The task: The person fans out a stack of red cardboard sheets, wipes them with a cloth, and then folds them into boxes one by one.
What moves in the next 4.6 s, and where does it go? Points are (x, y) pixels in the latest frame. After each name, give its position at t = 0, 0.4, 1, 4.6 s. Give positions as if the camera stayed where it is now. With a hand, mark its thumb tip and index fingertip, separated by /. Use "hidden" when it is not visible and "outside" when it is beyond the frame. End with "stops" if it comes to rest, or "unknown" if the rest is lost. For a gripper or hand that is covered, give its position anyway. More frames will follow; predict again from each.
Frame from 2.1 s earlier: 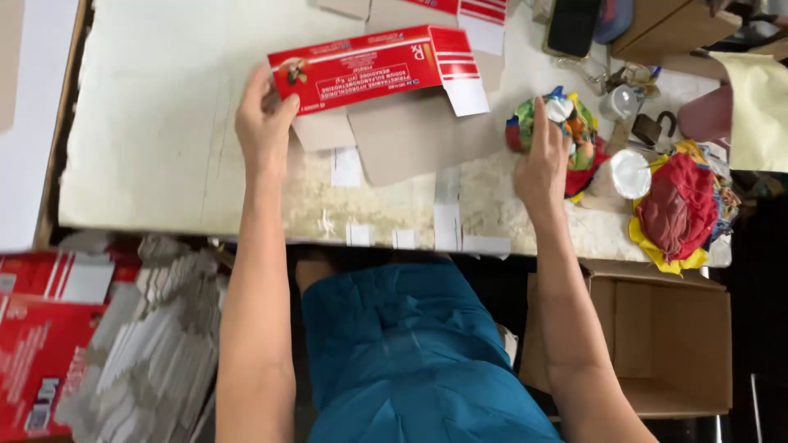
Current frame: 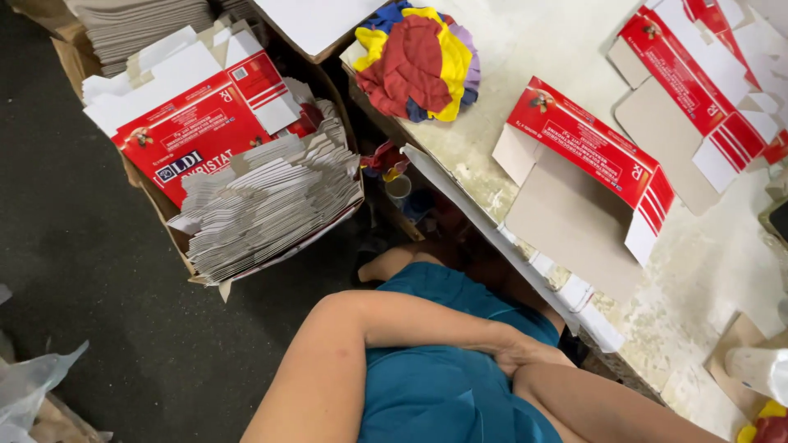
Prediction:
red and white carton blank: (585, 172) (585, 172) (585, 172) (591, 203)
stack of flat red carton blanks: (203, 123) (203, 123) (203, 123) (714, 83)
left hand: (579, 386)/(579, 410) (572, 374)/(573, 398) (173, 117)/(174, 106) (585, 160)/(607, 124)

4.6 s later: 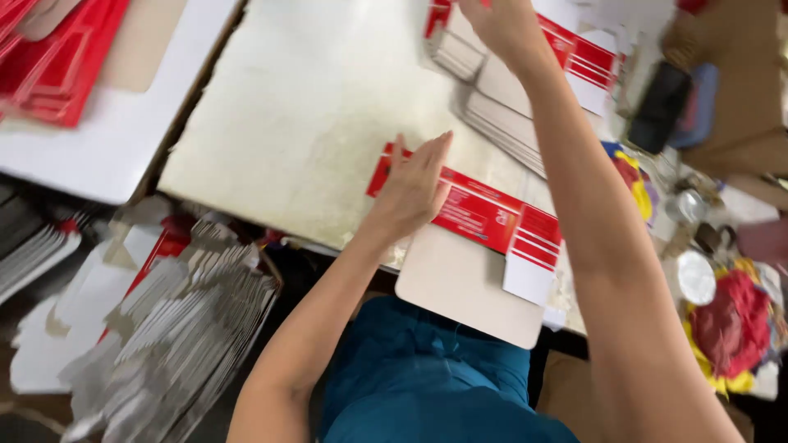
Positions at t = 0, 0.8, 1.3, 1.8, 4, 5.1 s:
stack of flat red carton blanks: (517, 80) (550, 131) stops
stack of flat red carton blanks: (166, 308) (166, 308) (166, 308) (169, 337) hidden (529, 131)
left hand: (447, 183)/(449, 141) (71, 382)/(18, 366) (177, 367)/(163, 349) (170, 373)/(151, 347) unknown
right hand: (461, 28)/(465, 12) (600, 181)/(592, 195) unknown

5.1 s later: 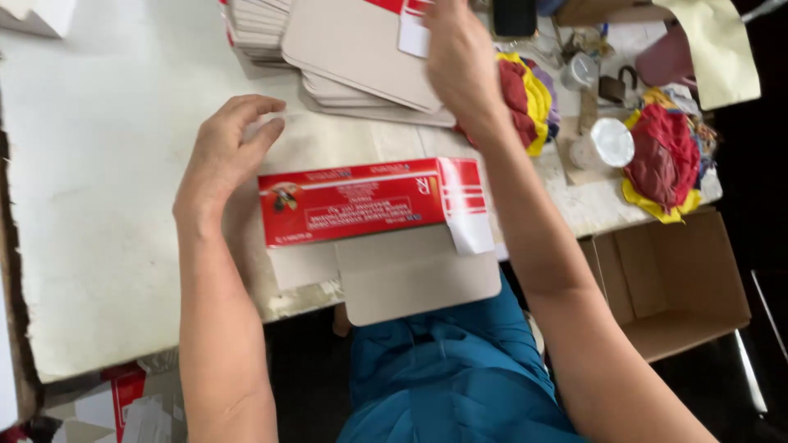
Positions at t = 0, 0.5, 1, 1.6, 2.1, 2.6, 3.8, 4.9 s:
red and white carton blank: (382, 224) (380, 221) (369, 235) (348, 240) (323, 245) stops
red and white carton blank: hidden hidden hidden (380, 248) (436, 248) (393, 262) (419, 254) (415, 268)
left hand: (288, 127)/(287, 115) (355, 198)/(366, 166) (330, 212)/(346, 179) (273, 233)/(276, 195) (373, 222)/(373, 215) (282, 231)/(315, 220) (372, 264)/(311, 217) (368, 285)/(324, 238)
right hand: (431, 37)/(423, 27) (396, 22)/outside unknown

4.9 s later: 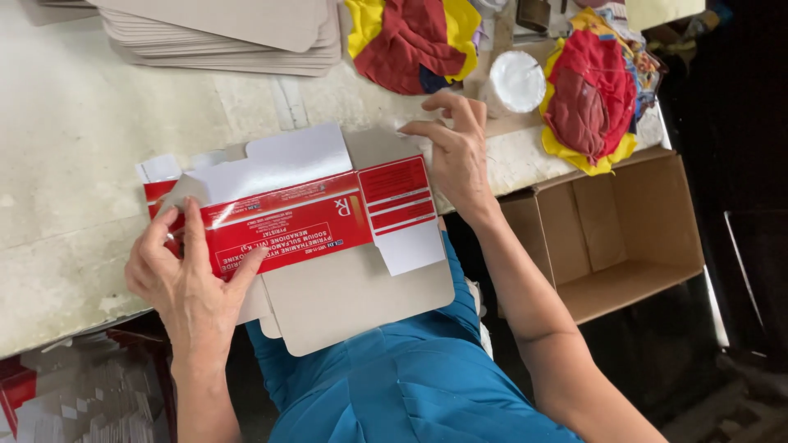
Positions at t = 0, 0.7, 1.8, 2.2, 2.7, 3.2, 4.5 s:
red and white carton blank: (314, 234) (307, 235) (335, 244) (342, 250) (299, 228) (285, 229) (156, 264)
left hand: (265, 256)/(192, 207) (265, 248)/(197, 240) (351, 241)/(328, 245) (349, 214)/(329, 216) (260, 187)/(258, 156) (246, 189)/(250, 147) (233, 201)/(221, 166)
right hand: (435, 139)/(406, 122) (242, 191)/(176, 191) (333, 171)/(297, 77) (374, 152)/(352, 75) (341, 116)/(333, 48) unknown

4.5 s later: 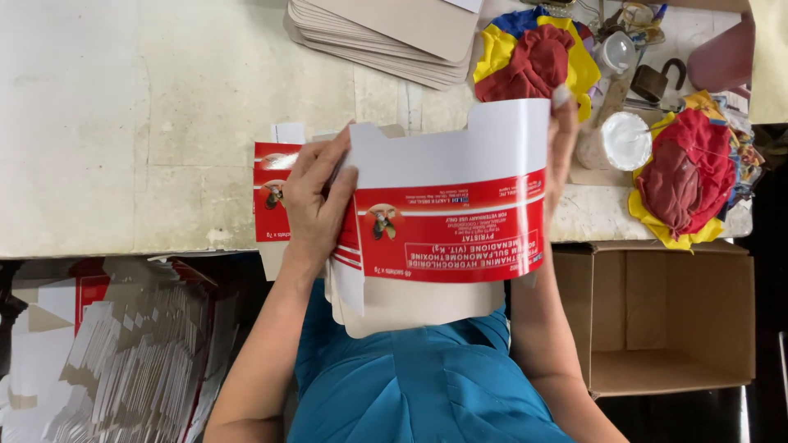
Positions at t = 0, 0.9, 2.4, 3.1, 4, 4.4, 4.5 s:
red and white carton blank: (437, 221) (404, 207) (393, 208) (381, 211) (419, 242) (383, 227) (379, 215)
left hand: (353, 170)/(349, 137) (356, 213)/(303, 143) (354, 209)/(298, 172) (364, 168)/(365, 109) (444, 211)/(422, 207) (388, 190)/(376, 191) (375, 178)/(363, 172)
right hand: (503, 136)/(542, 98) (458, 179)/(527, 107) (442, 149)/(420, 131) (469, 169)/(517, 112) (410, 168)/(371, 82) (490, 150)/(533, 89) (458, 150)/(503, 91)

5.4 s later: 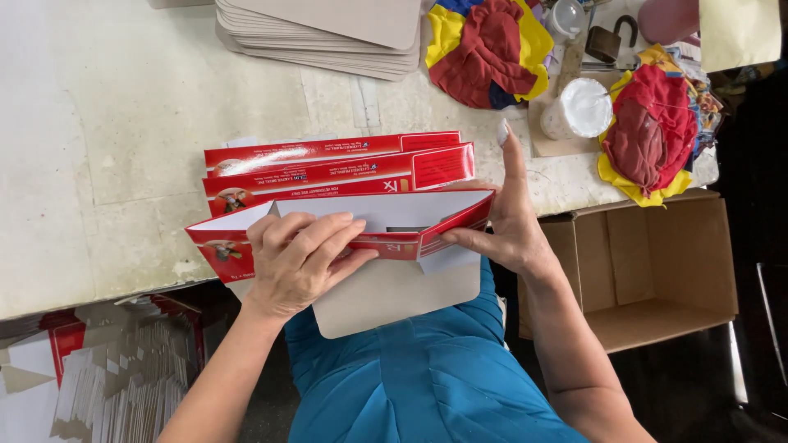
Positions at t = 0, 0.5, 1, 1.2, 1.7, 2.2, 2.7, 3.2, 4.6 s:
red and white carton blank: (357, 246) (356, 230) (352, 228) (360, 244) (360, 244) (360, 244) hidden hidden hidden
red and white carton blank: hidden hidden hidden (367, 51) (351, 221) (400, 239) (348, 226) (375, 212) (360, 214)
left hand: (375, 252)/(360, 224) (368, 212)/(348, 150) (321, 194)/(321, 147) (222, 173)/(257, 134) (207, 188)/(231, 131) (307, 213)/(316, 206) (239, 199)/(214, 157) (341, 230)/(249, 166) (329, 229)/(270, 210)
right hand: (445, 237)/(511, 131) (426, 118)/(483, 31) unknown

